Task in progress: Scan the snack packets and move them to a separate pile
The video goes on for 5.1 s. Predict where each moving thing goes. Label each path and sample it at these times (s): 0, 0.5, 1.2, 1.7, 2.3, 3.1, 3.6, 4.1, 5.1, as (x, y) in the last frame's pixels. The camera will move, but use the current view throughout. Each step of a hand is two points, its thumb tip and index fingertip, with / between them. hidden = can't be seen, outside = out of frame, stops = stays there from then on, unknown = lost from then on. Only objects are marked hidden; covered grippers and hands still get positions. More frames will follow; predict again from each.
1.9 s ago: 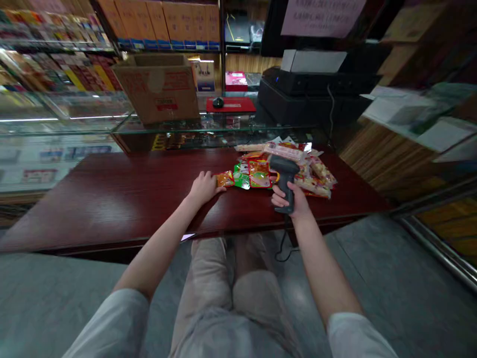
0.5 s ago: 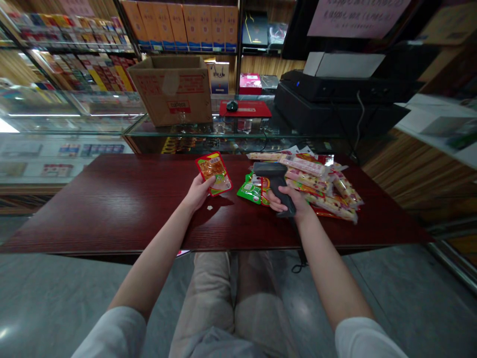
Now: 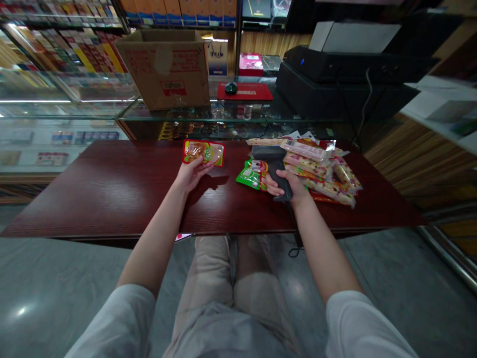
dark gray barcode scanner: (275, 166) (258, 171) (249, 179) (245, 182) (260, 174) (298, 169) (308, 166) (304, 171) (291, 174)
small red snack packet: (203, 153) (211, 168) (205, 163) (205, 163) (201, 166) (150, 172) (154, 170) stops
small red snack packet: (264, 176) (264, 176) (264, 176) (264, 176) (264, 176) (264, 176) (273, 176) (264, 163) (244, 151)
left hand: (203, 157)/(203, 152) (201, 155)/(217, 155) (198, 155)/(208, 150) (198, 157)/(206, 148) (195, 159)/(197, 159) (145, 168)/(134, 163) (266, 177)/(257, 170) (261, 166)/(257, 156) (237, 143)/(234, 145)
right hand: (275, 172)/(276, 179) (256, 179)/(258, 181) (249, 188)/(241, 185) (243, 191)/(240, 190) (257, 183)/(260, 190) (295, 177)/(293, 184) (306, 173)/(300, 175) (301, 179)/(295, 178) (290, 182)/(282, 179)

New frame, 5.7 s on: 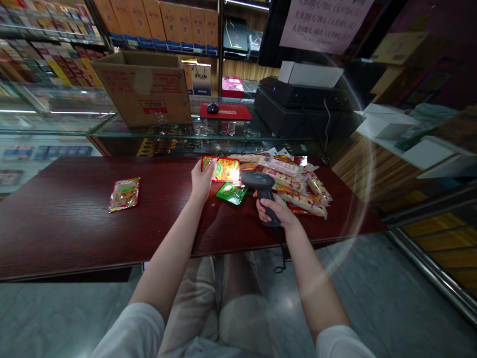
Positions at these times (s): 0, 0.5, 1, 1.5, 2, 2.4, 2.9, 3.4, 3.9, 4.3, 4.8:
dark gray barcode scanner: (264, 192) (268, 190) (276, 187) (277, 186) (276, 188) (276, 187) (262, 167) (256, 170) (253, 171) (256, 171) (262, 171)
small red snack packet: (221, 170) (201, 170) (138, 184) (133, 188) stops
long green snack packet: (233, 192) (233, 192) (233, 192) (238, 187) (240, 182) (221, 170) (204, 162) (206, 157) (207, 160) (203, 161) (153, 173)
left hand: (216, 161)/(214, 163) (197, 162)/(194, 164) (129, 187)/(113, 176) (232, 191)/(225, 180) (232, 195)/(233, 181) (214, 167)/(212, 169) (183, 153)/(183, 164) (187, 155)/(187, 164) (189, 156)/(189, 164) (184, 156)/(183, 162) (152, 179)/(148, 177)
right hand: (260, 200)/(256, 197) (266, 198)/(261, 195) (272, 196)/(271, 197) (274, 195)/(269, 193) (273, 195)/(272, 196) (272, 194)/(270, 195) (261, 173)/(261, 178) (253, 176)/(255, 181) (248, 176)/(250, 181) (252, 176)/(254, 181) (260, 175)/(261, 182)

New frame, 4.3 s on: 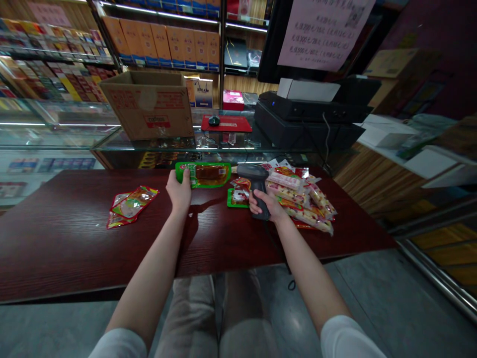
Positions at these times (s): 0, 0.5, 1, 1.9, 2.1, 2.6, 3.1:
dark gray barcode scanner: (257, 185) (264, 185) (276, 179) (276, 171) (276, 173) (253, 192) (247, 194)
long green snack packet: (203, 175) (153, 187) (157, 189) (156, 194) stops
long pale snack stick packet: (246, 172) (246, 172) (246, 172) (242, 170) (226, 169) (211, 179) (202, 184)
left hand: (185, 170)/(184, 176) (153, 193)/(148, 191) (171, 205)/(169, 197) (231, 176)/(228, 176) (218, 178)/(221, 173) (209, 183)/(215, 181) (206, 184)/(212, 187)
right hand: (253, 191)/(256, 195) (262, 190)/(263, 197) (274, 182)/(274, 190) (272, 176)/(272, 179) (271, 180)/(271, 183) (251, 200)/(250, 202) (242, 202)/(246, 204)

